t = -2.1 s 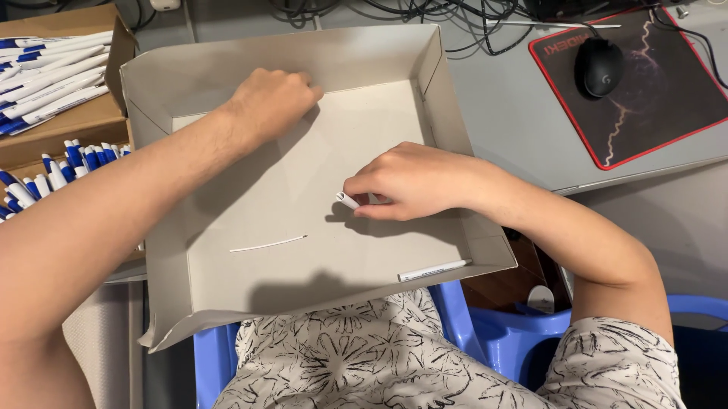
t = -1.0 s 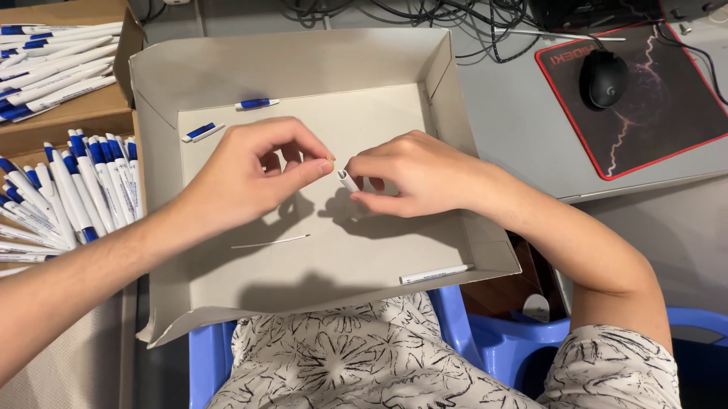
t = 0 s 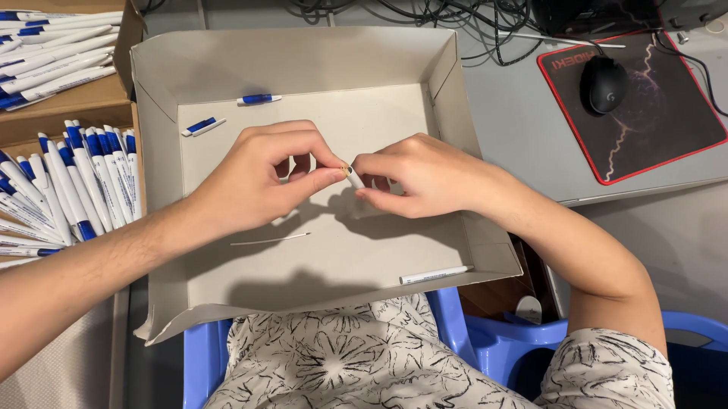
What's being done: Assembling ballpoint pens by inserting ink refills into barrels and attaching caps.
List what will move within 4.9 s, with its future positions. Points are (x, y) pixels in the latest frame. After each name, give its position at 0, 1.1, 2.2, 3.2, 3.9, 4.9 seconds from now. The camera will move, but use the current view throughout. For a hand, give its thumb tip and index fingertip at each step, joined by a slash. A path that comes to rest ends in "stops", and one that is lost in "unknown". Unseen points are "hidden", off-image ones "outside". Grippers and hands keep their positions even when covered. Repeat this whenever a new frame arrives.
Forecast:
white pen barrel: (357, 182) (356, 183) (360, 190) (353, 183) (336, 196) (341, 195)
blue and white pen cap: (202, 126) (212, 124) (315, 172) (308, 191) (269, 218) (255, 223)
left hand: (344, 174)/(338, 178) (205, 119)/(183, 117) (306, 172)/(313, 159) (324, 206)/(323, 201) (322, 208)/(315, 207) (318, 221)/(317, 206)
right hand: (360, 193)/(376, 189) (360, 194)/(376, 188) (365, 197)/(382, 193) (360, 184)/(351, 181) (344, 205)/(333, 200) (377, 176)/(388, 214)

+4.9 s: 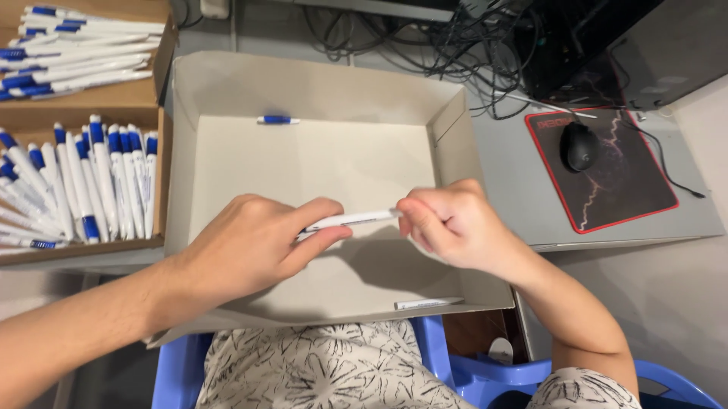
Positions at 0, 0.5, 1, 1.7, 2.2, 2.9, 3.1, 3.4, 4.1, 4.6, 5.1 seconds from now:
left hand: (340, 239)/(338, 226) (331, 224)/(329, 235) (341, 237)/(333, 242) (323, 242)/(335, 211) (308, 233)/(325, 212) (307, 240)/(319, 219) (305, 239)/(318, 221) (304, 241)/(318, 224) (307, 244)/(321, 228) (308, 245)/(323, 234) (311, 245)/(326, 233)
right hand: (403, 203)/(406, 239) (397, 226)/(383, 220) (405, 215)/(407, 239) (405, 211)/(392, 213) (403, 215)/(400, 220) (404, 212)/(398, 222) (401, 217)/(399, 223) (400, 219)/(397, 221) (400, 222)/(400, 230) (397, 226)/(396, 227) (398, 230)/(406, 245)

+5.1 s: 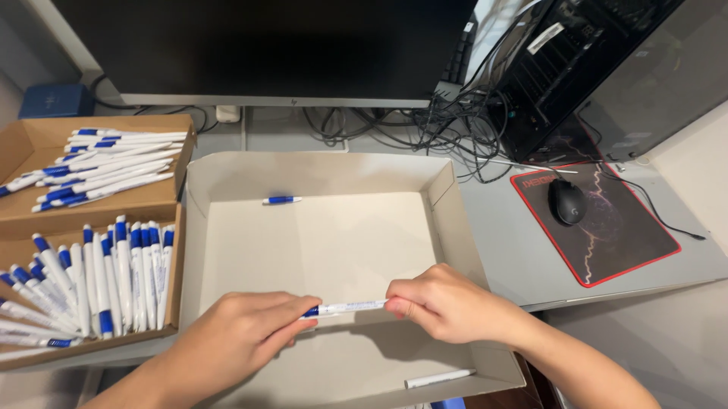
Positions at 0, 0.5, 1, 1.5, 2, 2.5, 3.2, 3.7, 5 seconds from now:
white pen barrel: (359, 306) (228, 187) (73, 158) hidden hidden hidden hidden hidden hidden
blue and white pen cap: (308, 312) (146, 195) (18, 160) hidden hidden hidden hidden hidden hidden
white pen barrel: (439, 378) (439, 378) (439, 378) (439, 378) (439, 378) (433, 379) (409, 349) (404, 298) (405, 224)
thin white ink refill: (288, 334) (288, 334) (288, 334) (288, 334) (288, 334) (279, 342) (312, 359) (319, 361) (271, 296)
left hand: (307, 325)/(322, 311) (160, 210)/(168, 192) (40, 163)/(39, 152) (79, 149)/(75, 151) (260, 347)/(255, 328) (255, 342)/(242, 347) (269, 397)/(275, 384) (274, 405)/(282, 386) (253, 305)/(230, 322)
right hand: (391, 302)/(401, 316) (410, 288)/(407, 277) (417, 275)/(418, 276) (425, 280)/(422, 280) (420, 314)/(424, 304) (430, 379)/(444, 353) (417, 355)/(424, 346) (418, 306)/(416, 300) (415, 229)/(419, 214)

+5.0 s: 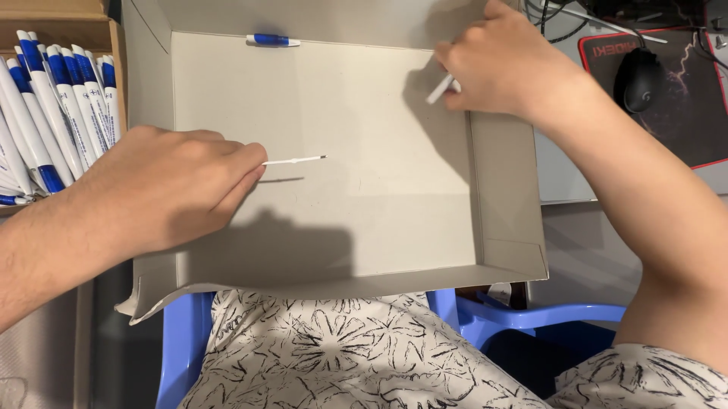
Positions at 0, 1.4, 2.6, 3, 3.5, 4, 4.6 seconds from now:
white pen barrel: (445, 85) (453, 115) (423, 208) (459, 181) (417, 229) (434, 143) (406, 166)
thin white ink refill: (273, 162) (317, 168) (320, 181) (322, 185) (329, 199) (308, 177) (334, 172)
small metal spring: hidden (369, 146) (363, 170) (356, 170) (349, 171) (343, 171) hidden
left hand: (247, 171)/(221, 189) (274, 184)/(291, 199) (280, 195)/(301, 205) (286, 202)/(307, 208) (290, 207)/(309, 210) (267, 190)/(264, 211) (280, 178)/(288, 187)
right hand: (454, 95)/(464, 73) (392, 143)/(383, 147) (381, 181)/(370, 171) (394, 168)/(384, 166) (382, 198)/(360, 192) (403, 173)/(387, 136) (391, 178)/(380, 162)

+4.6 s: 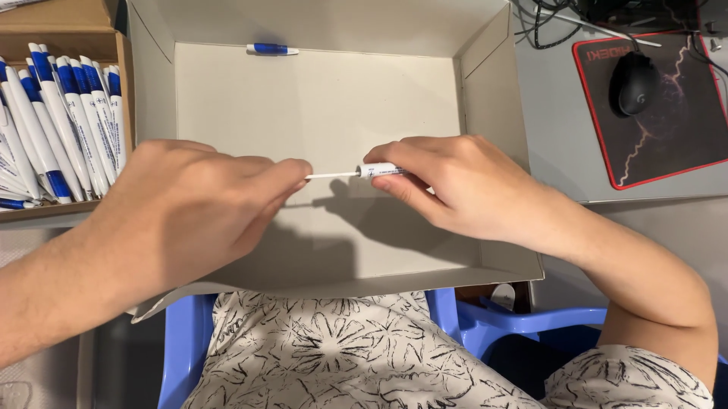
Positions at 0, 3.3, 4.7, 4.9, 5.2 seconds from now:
white pen barrel: (392, 169) (486, 154) hidden (570, 168) (565, 102)
blue and white pen cap: (271, 49) hidden (225, 270) (203, 256) (178, 216)
right hand: (380, 181)/(371, 166) (499, 159)/(502, 141) unknown

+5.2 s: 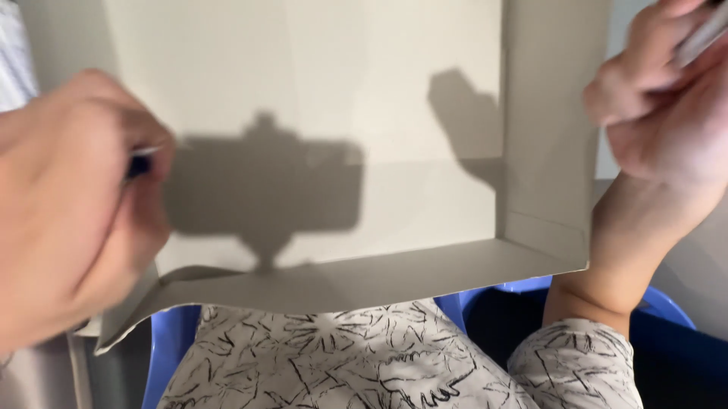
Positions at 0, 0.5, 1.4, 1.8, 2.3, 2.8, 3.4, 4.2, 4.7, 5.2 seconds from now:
white pen barrel: (703, 36) (438, 173) (422, 159) (411, 158) (399, 165) (400, 173) (402, 191) (426, 166) (421, 171) (399, 177)
blue and white pen cap: (139, 162) (301, 176) (308, 143) (318, 160) (322, 168) (328, 175) (316, 184) (340, 149) (313, 155) hidden
thin white ink refill: hidden (387, 175) (365, 163) (355, 161) hidden hidden hidden hidden hidden hidden
left hand: (108, 159)/(151, 162) (300, 199)/(308, 184) (311, 166)/(306, 154) (319, 190)/(325, 164) (326, 195)/(330, 162) (325, 190)/(338, 170) (322, 218)/(335, 187) (359, 177)/(354, 172) (349, 176)/(328, 200) (350, 216)/(332, 204)
right hand: outside/(655, 33) (439, 186)/(400, 167) (418, 173)/(392, 154) (414, 170)/(379, 154) (403, 178)/(368, 159) (401, 191)/(381, 168) (404, 204)/(379, 180) (415, 180)/(393, 147) (441, 179)/(435, 166) (440, 180)/(432, 186)

